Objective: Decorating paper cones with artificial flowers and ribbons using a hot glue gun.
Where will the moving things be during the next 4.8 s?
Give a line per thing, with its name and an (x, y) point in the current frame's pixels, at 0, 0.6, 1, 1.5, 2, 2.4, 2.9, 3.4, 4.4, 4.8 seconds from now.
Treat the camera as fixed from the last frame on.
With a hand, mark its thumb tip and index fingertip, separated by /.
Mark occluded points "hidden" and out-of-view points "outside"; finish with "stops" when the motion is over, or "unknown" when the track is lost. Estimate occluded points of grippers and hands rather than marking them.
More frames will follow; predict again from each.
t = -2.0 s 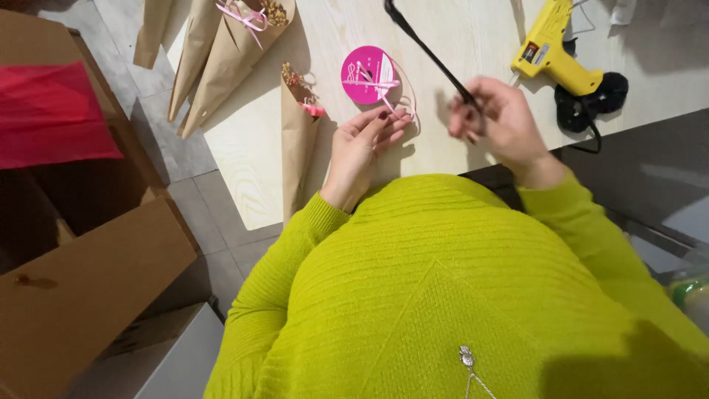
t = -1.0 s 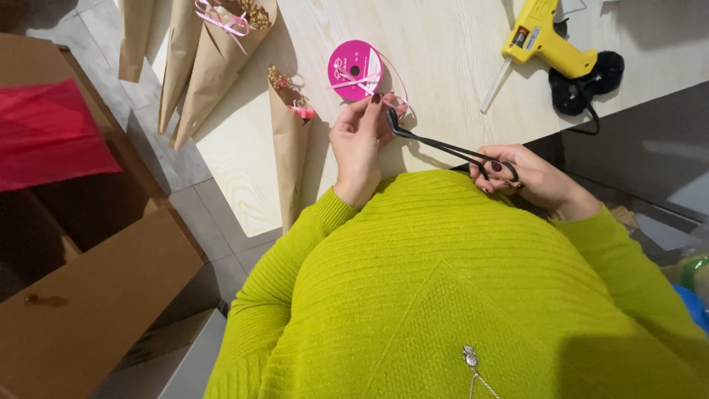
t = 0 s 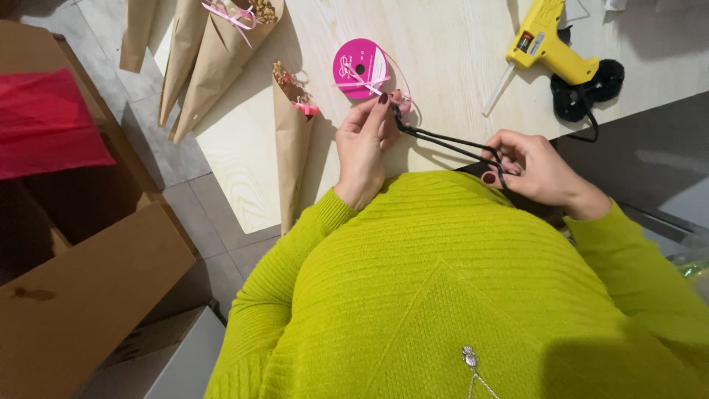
black long-handled wick trimmer scissors: (449, 142) (453, 129) (459, 124) (459, 123) (460, 122) (459, 121) (457, 123) (464, 132) (462, 120) (462, 120)
right hand: (487, 183)/(486, 162) (495, 155)/(488, 151) (499, 146)/(493, 147) (499, 145)/(493, 146) (499, 144)/(494, 144) (502, 141)/(493, 142) (502, 147)/(498, 151) (504, 149)/(497, 152) (502, 138)/(497, 142) (502, 138)/(498, 144)

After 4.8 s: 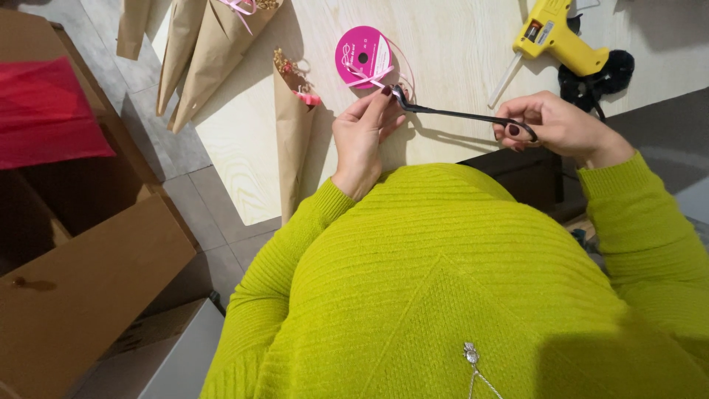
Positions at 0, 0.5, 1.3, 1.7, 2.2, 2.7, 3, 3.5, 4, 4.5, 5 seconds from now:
black long-handled wick trimmer scissors: (463, 115) (463, 116) (453, 18) outside outside stops
thin pink ribbon bow: (371, 80) (371, 79) (386, 62) stops
kraft paper cone with pink flower: (292, 126) (292, 126) (292, 126) (292, 126) (289, 87) (362, 74) (340, 40) (391, 40) (497, 39) (477, 53) (471, 51)
yellow hot glue gun: (551, 31) (551, 31) (551, 31) (551, 31) (551, 31) (551, 31) (584, 12) outside (641, 106) (580, 74) (551, 90)
left hand: (382, 95)/(390, 90) (382, 94)/(391, 88) (416, 151)/(428, 149) (319, 126)/(268, 93) (316, 105)/(291, 73) (397, 99)/(386, 34) (358, 62)/(340, 18) (321, 6)/(398, 8) outside/(501, 35) (422, 18)/(480, 29) (420, 23)/(482, 40)
right hand: (503, 134)/(500, 141) (503, 139)/(501, 143) (461, 56)/(467, 49) (464, 47)/(475, 31) (472, 54)/(477, 40) (390, 86)/(398, 41) (558, 54)/outside (689, 57)/outside (665, 136)/(620, 89) (584, 119)/(553, 92) (545, 133)/(547, 97)

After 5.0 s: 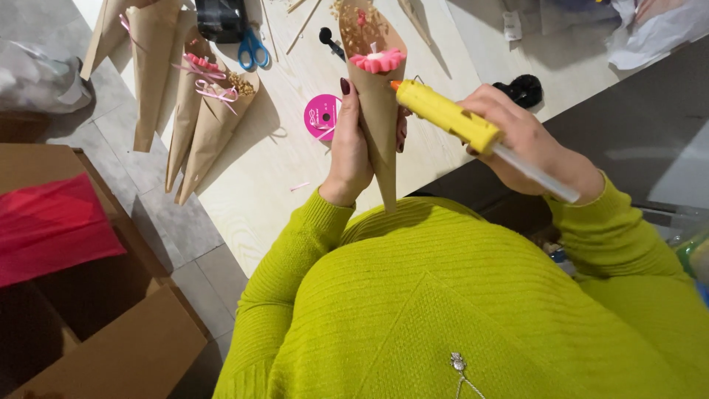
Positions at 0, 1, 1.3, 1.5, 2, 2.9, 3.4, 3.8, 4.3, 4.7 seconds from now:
thin pink ribbon bow: (330, 130) (330, 130) (330, 130) (330, 130) (330, 130) (330, 130) (341, 132) (341, 128) (297, 146) (304, 141)
kraft paper cone with pink flower: (378, 102) (372, 113) (373, 113) (373, 112) (373, 106) (239, 148) (269, 154) (279, 153) (291, 162) (288, 162)
yellow hot glue gun: (451, 115) (435, 126) (435, 129) (435, 130) (449, 128) (462, 63) (450, 82) stops
left hand: (345, 91)/(396, 92) (344, 92)/(391, 97) (346, 93)/(395, 97) (346, 93)/(395, 98) (342, 90)/(393, 95) (207, 153)/(250, 126) (245, 154)/(285, 131) (259, 151)/(306, 138) (274, 161)/(314, 134) (258, 171)/(305, 127)
right hand: (463, 148)/(454, 121) (456, 146)/(445, 109) (466, 140)/(448, 109) (472, 137)/(450, 110) (466, 147)/(460, 108) (488, 89)/(485, 52) (355, 123)/(361, 116) (364, 115)/(364, 113) (315, 135)/(315, 133) (316, 127)/(318, 127)

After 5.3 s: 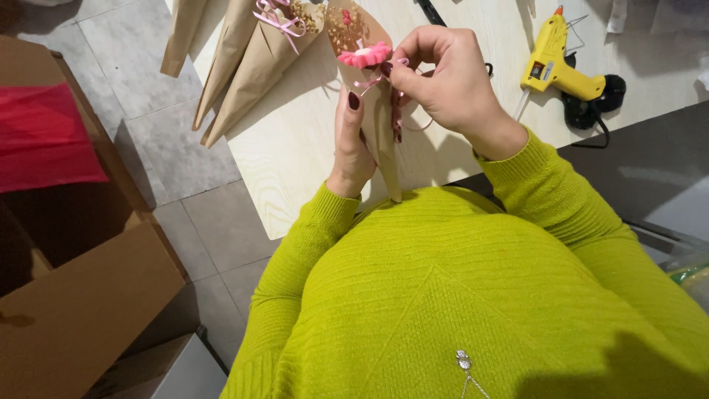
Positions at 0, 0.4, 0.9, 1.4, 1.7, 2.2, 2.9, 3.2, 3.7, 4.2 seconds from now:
thin pink ribbon bow: (379, 79) (374, 79) (372, 79) (371, 82) (371, 81) (373, 79) (372, 74) (375, 75) (369, 66) (379, 74)
kraft paper cone with pink flower: (372, 103) (370, 104) (369, 104) (369, 105) (369, 104) (371, 103) (373, 96) (370, 93) (369, 79) (375, 82)
left hand: (351, 98)/(375, 70) (342, 95)/(380, 79) (339, 94)/(379, 83) (337, 93)/(384, 88) (335, 95)/(382, 80) (334, 93)/(382, 85) (367, 98)/(377, 67) (397, 107)/(377, 60) (396, 103)/(386, 61) (407, 101)/(403, 68)
right hand: (392, 69)/(394, 71) (424, 70)/(422, 57) (393, 109)/(380, 88) (387, 112)/(378, 89) (390, 118)/(381, 88) (410, 136)/(401, 92) (454, 117)/(445, 59) (415, 136)/(387, 87) (445, 103)/(461, 33) (393, 91)/(393, 13)

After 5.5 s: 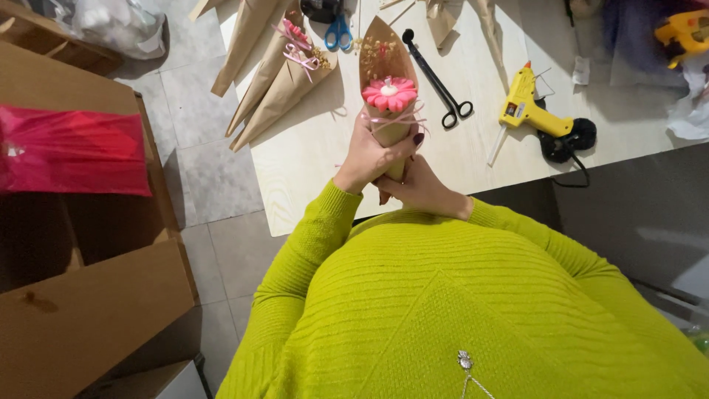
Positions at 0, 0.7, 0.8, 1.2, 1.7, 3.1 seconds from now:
thin pink ribbon bow: (392, 121) (386, 111) (382, 106) (403, 109) (401, 113) (334, 117)
kraft paper cone with pink flower: (390, 124) (383, 116) (381, 111) (398, 116) (395, 122) (316, 117)
left hand: (419, 139)/(412, 116) (413, 132)/(409, 120) (411, 125)/(402, 105) (423, 134)/(404, 86) (420, 139)/(403, 94) (317, 136)/(299, 103)
right hand: (377, 183)/(377, 182) (382, 189)/(391, 203) (390, 203)/(400, 197) (423, 124)/(421, 79) (407, 121)/(405, 90) (406, 171)/(403, 139)

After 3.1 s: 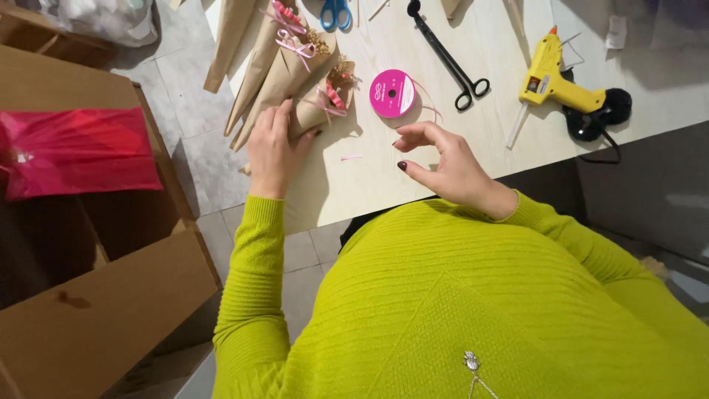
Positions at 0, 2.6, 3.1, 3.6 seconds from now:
kraft paper cone with pink flower: (310, 114) (279, 126) stops
left hand: (313, 134)/(291, 102) (397, 58)/(395, 41) (519, 109)/outside (395, 127)/(379, 94)
right hand: (406, 166)/(400, 134) outside unknown

